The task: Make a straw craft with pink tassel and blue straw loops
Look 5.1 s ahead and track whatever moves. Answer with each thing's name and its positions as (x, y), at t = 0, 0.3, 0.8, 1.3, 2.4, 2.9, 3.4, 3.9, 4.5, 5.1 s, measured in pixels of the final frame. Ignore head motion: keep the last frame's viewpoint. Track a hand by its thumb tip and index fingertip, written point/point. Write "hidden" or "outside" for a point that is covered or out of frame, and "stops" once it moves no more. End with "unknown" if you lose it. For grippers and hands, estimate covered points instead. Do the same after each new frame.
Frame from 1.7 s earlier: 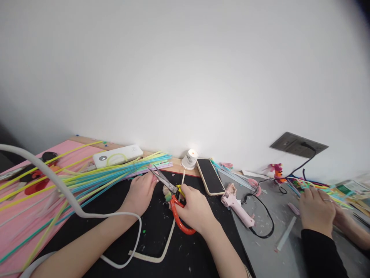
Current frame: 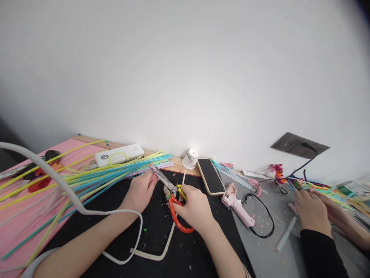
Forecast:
red and yellow scissors: (175, 193) (175, 192) (177, 189) (176, 192) (176, 192) (183, 185) (176, 191) (175, 192) (189, 183) (182, 190)
pink tassel bundle: (154, 176) (155, 175) (155, 173) (155, 174) (157, 174) (158, 173) (156, 175) (156, 176) (158, 174) (165, 177)
left hand: (156, 177)/(153, 184) (158, 176)/(156, 182) (159, 176)/(156, 180) (157, 176)/(154, 182) (157, 174)/(157, 182) (157, 175)/(157, 181) (156, 176)/(160, 177) (156, 176)/(159, 180) (161, 175)/(157, 185) (165, 175)/(163, 173)
right hand: (175, 201)/(182, 201) (175, 198)/(184, 202) (171, 203)/(180, 193) (172, 202)/(182, 200) (176, 199)/(185, 202) (179, 194)/(188, 195) (171, 204)/(179, 194) (174, 200)/(181, 200) (188, 187)/(192, 192) (189, 185)/(186, 177)

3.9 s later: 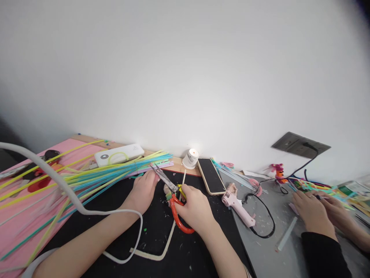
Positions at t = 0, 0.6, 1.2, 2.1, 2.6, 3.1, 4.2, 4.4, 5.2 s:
red and yellow scissors: (175, 192) (189, 183) (183, 189) (181, 180) (181, 185) (184, 185) (181, 194) stops
pink tassel bundle: (156, 175) (158, 174) (166, 177) (171, 185) (155, 171) (142, 164) stops
left hand: (156, 176)/(159, 179) (162, 175)/(157, 185) (165, 175)/(164, 173) (168, 189)/(175, 179) (155, 174)/(157, 172) (141, 164)/(144, 160) (137, 165)/(141, 161) (137, 164)/(143, 161) (141, 164)/(146, 160)
right hand: (174, 200)/(182, 200) (189, 186)/(192, 191) (189, 184)/(186, 176) (180, 190)/(176, 181) (188, 195)/(183, 179) (190, 193)/(185, 180) (176, 180)/(170, 172) (167, 167)/(159, 159) (160, 158)/(158, 158)

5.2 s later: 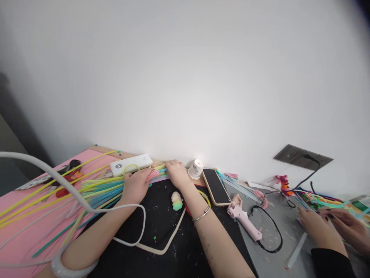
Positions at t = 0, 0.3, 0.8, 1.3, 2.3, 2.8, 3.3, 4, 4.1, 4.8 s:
pink tassel bundle: (153, 173) (152, 174) (152, 174) (150, 173) (159, 181) (158, 181) (158, 180) (159, 178) (160, 179) (169, 187)
bunch of blue straws: (157, 169) (161, 169) (167, 169) (219, 150) (148, 160) (147, 169) (152, 169) (149, 172) stops
single blue straw: hidden hidden hidden hidden hidden hidden hidden (185, 184) (185, 208) (200, 206)
left hand: (150, 174)/(154, 171) (148, 175)/(152, 171) (145, 175)/(151, 171) (144, 176)/(149, 173) (163, 181)/(162, 182) (163, 180)/(159, 183) unknown
right hand: (167, 168)/(165, 168) (173, 167)/(168, 168) (202, 164)/(197, 169) (255, 164)/(244, 168) (177, 173)/(173, 173) (175, 170)/(167, 167) (187, 189)/(177, 182) (211, 195)/(201, 183) (215, 195)/(202, 181) (182, 197)/(179, 195)

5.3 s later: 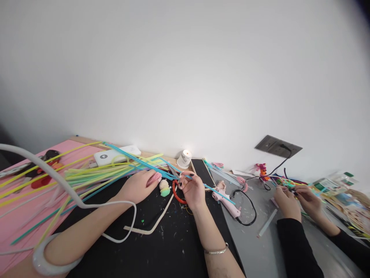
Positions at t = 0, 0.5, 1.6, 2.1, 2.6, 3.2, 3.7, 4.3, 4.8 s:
pink tassel bundle: (154, 178) (155, 174) (156, 170) (150, 169) (153, 175) (152, 174) (153, 175) (150, 171) (150, 170)
single blue straw: (194, 181) (201, 184) (197, 181) (197, 182) (196, 181) (196, 182) (197, 182) (204, 184) (156, 167)
left hand: (159, 179)/(152, 184) (159, 178)/(157, 178) (157, 168)/(150, 169) (159, 173)/(153, 166) (158, 179)/(148, 182) (158, 180)/(157, 172) (159, 181)/(148, 183) (157, 172)/(150, 179) (156, 171)/(151, 175)
right hand: (190, 175)/(185, 174) (188, 172)/(183, 174) (191, 171)/(187, 174) (190, 172)/(186, 174) (190, 172)/(185, 175) (190, 172)/(185, 175) (190, 172)/(185, 175) (194, 170)/(188, 176) (162, 190)/(167, 183)

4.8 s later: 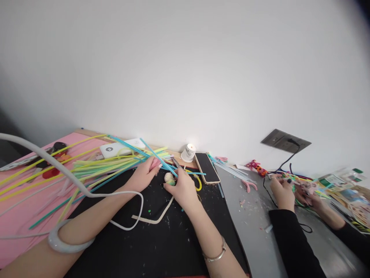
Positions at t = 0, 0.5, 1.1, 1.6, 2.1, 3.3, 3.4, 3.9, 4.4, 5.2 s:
pink tassel bundle: (155, 163) (161, 165) (162, 166) (161, 166) (160, 172) (158, 186) stops
single blue straw: (161, 161) (184, 138) (156, 136) (176, 143) (177, 148) (196, 171) (196, 172) (198, 176) (198, 175) (204, 175)
small cream and green doll: (169, 179) (178, 159) (172, 156) (179, 169) (173, 174) stops
left hand: (161, 164)/(156, 168) (164, 164)/(166, 171) (167, 165)/(165, 172) (166, 166)/(164, 168) (167, 172)/(164, 174) (158, 157)/(159, 159) (158, 158)/(160, 160) (163, 162)/(162, 167) (158, 159)/(156, 166) (163, 162)/(159, 171)
right hand: (167, 183)/(172, 176) (177, 159)/(178, 157) (170, 157)/(165, 153) (178, 168)/(180, 164) (182, 159)/(185, 164) (175, 169)/(170, 170) (175, 170)/(171, 172) (174, 171)/(176, 172) (176, 169)/(176, 174) (179, 168)/(182, 175)

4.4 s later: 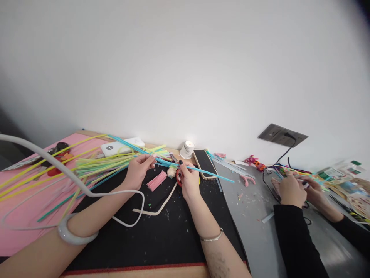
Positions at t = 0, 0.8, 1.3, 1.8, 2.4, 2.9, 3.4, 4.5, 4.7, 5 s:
single blue straw: (195, 169) (201, 169) (198, 178) (199, 172) (211, 155) (210, 155) (201, 163) (205, 165) (206, 164) (207, 174)
left hand: (157, 155)/(155, 162) (162, 158)/(157, 167) (165, 160)/(159, 170) (166, 161)/(165, 167) (171, 178)/(163, 188) (171, 186)/(162, 195) (169, 173)/(171, 171) (167, 172)/(167, 175) (167, 172)/(167, 174) (168, 164)/(166, 165)
right hand: (174, 164)/(174, 169) (176, 163)/(179, 170) (172, 168)/(173, 168) (172, 167)/(173, 175) (179, 164)/(180, 177) (176, 166)/(177, 179) (183, 162)/(182, 176) (180, 163)/(178, 176) (180, 163)/(178, 175) (174, 164)/(174, 175)

